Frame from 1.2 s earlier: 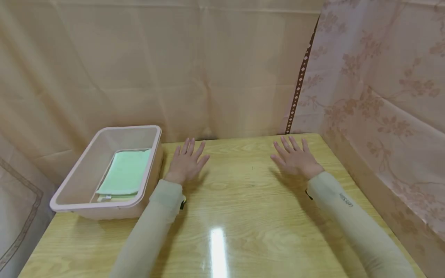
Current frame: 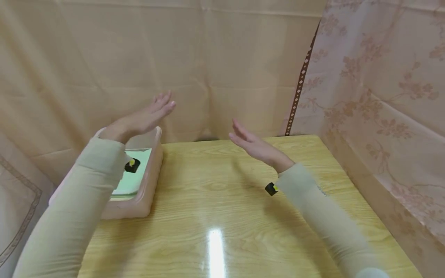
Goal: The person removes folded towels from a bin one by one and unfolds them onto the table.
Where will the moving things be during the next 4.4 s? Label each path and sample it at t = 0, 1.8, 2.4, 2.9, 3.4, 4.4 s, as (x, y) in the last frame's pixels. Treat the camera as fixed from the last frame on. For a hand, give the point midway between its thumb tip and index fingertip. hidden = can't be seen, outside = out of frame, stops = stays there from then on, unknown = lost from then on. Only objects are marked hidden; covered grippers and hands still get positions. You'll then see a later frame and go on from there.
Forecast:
light green towel: (132, 175) (132, 175) (129, 174) (129, 173) (128, 171) (125, 156)
left hand: (174, 97) (115, 145) (126, 155) (136, 159) (138, 160) (131, 146)
right hand: (232, 126) (147, 178) (147, 172) (148, 171) (148, 171) (146, 165)

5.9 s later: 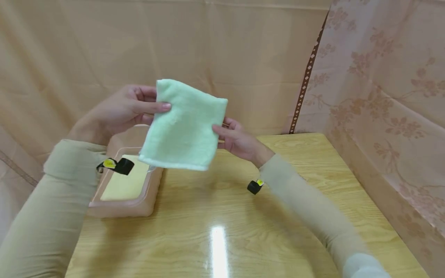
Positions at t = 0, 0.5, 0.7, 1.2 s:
light green towel: (186, 126) (222, 143) (227, 148) (232, 160)
left hand: (173, 107) (204, 124) (208, 129) (217, 144)
right hand: (211, 122) (243, 131) (247, 133) (252, 146)

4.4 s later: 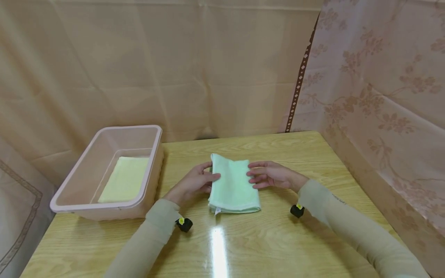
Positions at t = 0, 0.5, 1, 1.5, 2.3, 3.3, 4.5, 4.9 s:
light green towel: (233, 185) (233, 184) (233, 185) (240, 185) (251, 185) (261, 186) stops
left hand: (220, 169) (219, 166) (223, 173) (245, 165) (247, 172) (233, 195) (213, 190) (216, 195)
right hand: (250, 169) (248, 170) (248, 169) (251, 166) (267, 165) (299, 168) (307, 186) (311, 193)

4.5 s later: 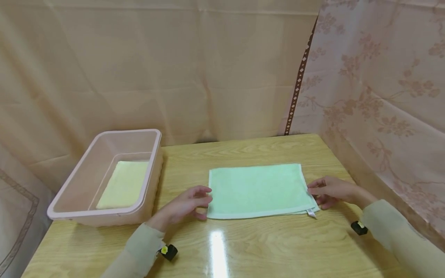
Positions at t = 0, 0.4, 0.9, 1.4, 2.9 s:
left hand: (213, 195) (215, 199) (217, 206) (220, 207) (219, 187)
right hand: (308, 190) (311, 196) (311, 200) (312, 203) (325, 168)

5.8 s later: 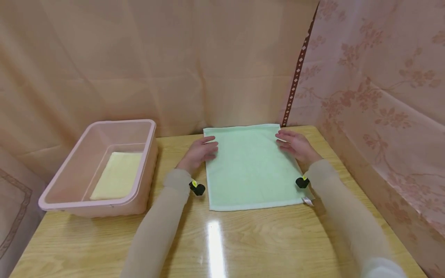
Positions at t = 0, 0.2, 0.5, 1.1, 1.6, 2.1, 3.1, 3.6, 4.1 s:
light green towel: (251, 166) (252, 166) (252, 166) (250, 168) (260, 170) (280, 171) (295, 172) stops
left hand: (217, 141) (231, 151) (241, 169) (240, 178) (251, 180) (275, 181) unknown
right hand: (280, 133) (272, 142) (266, 146) (259, 150) (266, 153) (290, 157) (303, 153) (303, 152) unknown

